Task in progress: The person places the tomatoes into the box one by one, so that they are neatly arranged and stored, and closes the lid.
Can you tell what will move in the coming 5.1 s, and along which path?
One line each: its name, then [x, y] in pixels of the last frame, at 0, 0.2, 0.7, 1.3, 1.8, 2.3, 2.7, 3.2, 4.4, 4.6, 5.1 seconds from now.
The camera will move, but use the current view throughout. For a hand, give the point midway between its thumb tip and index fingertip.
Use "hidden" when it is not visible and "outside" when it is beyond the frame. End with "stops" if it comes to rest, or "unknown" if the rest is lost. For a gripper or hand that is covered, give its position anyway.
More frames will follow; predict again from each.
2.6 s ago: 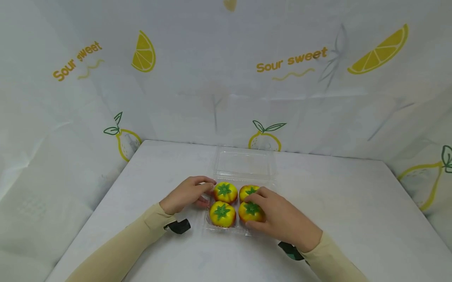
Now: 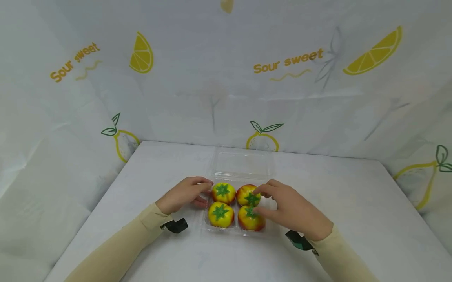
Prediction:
left hand: [217, 186] [214, 182] [213, 164] [218, 169] [217, 167] [215, 167] [216, 164] [212, 161] [208, 188] [207, 199] [209, 211]
right hand: [260, 205] [271, 189] [284, 169] [278, 175] [279, 174] [280, 171] [283, 168] [286, 165] [286, 188] [288, 194] [288, 213]

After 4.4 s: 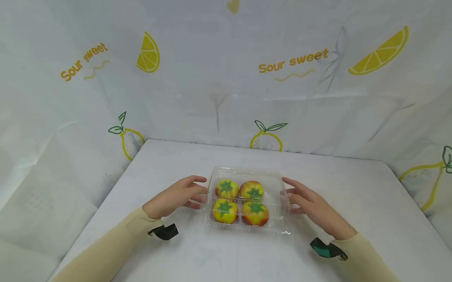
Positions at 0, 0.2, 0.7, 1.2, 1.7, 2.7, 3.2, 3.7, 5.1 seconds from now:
left hand: [213, 186] [211, 197] [214, 209] [216, 202] stops
right hand: [290, 187] [292, 193] [292, 212] [291, 205] stops

